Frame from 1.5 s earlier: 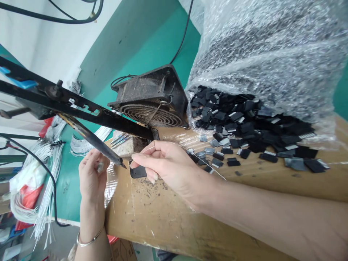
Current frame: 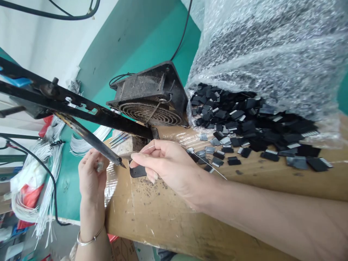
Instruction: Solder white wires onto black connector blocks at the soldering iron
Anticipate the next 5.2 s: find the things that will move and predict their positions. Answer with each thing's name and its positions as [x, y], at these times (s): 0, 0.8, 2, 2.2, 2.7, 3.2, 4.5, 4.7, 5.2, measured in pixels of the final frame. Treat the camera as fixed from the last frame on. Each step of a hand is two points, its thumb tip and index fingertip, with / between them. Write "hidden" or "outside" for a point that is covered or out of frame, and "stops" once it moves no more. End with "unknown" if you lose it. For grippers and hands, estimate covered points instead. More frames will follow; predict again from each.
thin solder wire: [182, 146] [183, 147] [183, 147] [183, 147] [183, 147] [183, 147] [183, 146] [183, 147] [156, 151]

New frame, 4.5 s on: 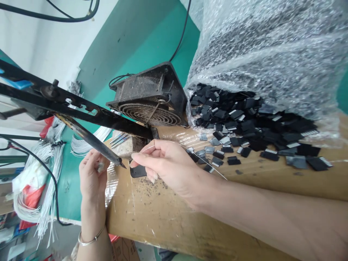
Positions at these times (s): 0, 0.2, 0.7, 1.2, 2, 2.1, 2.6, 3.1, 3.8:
thin solder wire: [183, 146] [183, 147] [156, 151] [170, 180] outside [201, 234] [185, 214] [182, 220] [186, 219]
left hand: [102, 149]/[98, 163] [102, 149]/[101, 160] [100, 151]/[103, 156] [99, 156]/[105, 160] [99, 161]/[106, 164] [100, 160]/[106, 162] [105, 158]/[107, 161] [107, 157]/[109, 162] [108, 156]/[110, 163]
right hand: [130, 156]/[138, 159] [131, 156]/[138, 160] [135, 154]/[143, 162] [185, 168]/[181, 206] [195, 221]/[185, 229] [197, 227]/[183, 223] [195, 256]/[196, 234] outside/[191, 232] outside/[194, 233]

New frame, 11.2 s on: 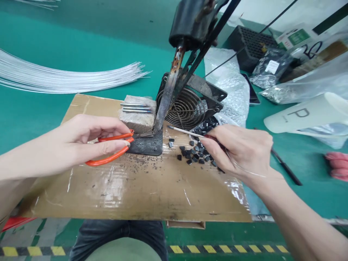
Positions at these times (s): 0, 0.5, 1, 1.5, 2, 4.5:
red-handled scissors: [119, 143] [104, 171] [104, 169] [105, 169] [104, 170] [199, 201]
small screwdriver: [195, 135] [185, 144] [185, 144] [184, 146] [184, 145] outside
thin solder wire: [244, 169] [232, 181] [233, 181] [232, 182] [233, 183] hidden
left hand: [121, 143]/[124, 137] [100, 177]/[107, 166] [104, 174]/[112, 164] [106, 175]/[109, 164] [104, 176]/[110, 163] [213, 218]/[205, 187]
right hand: [202, 137]/[211, 148] [188, 147]/[197, 155] [186, 147]/[196, 155] [186, 148]/[196, 156] [186, 147]/[197, 156] [334, 203]/[271, 190]

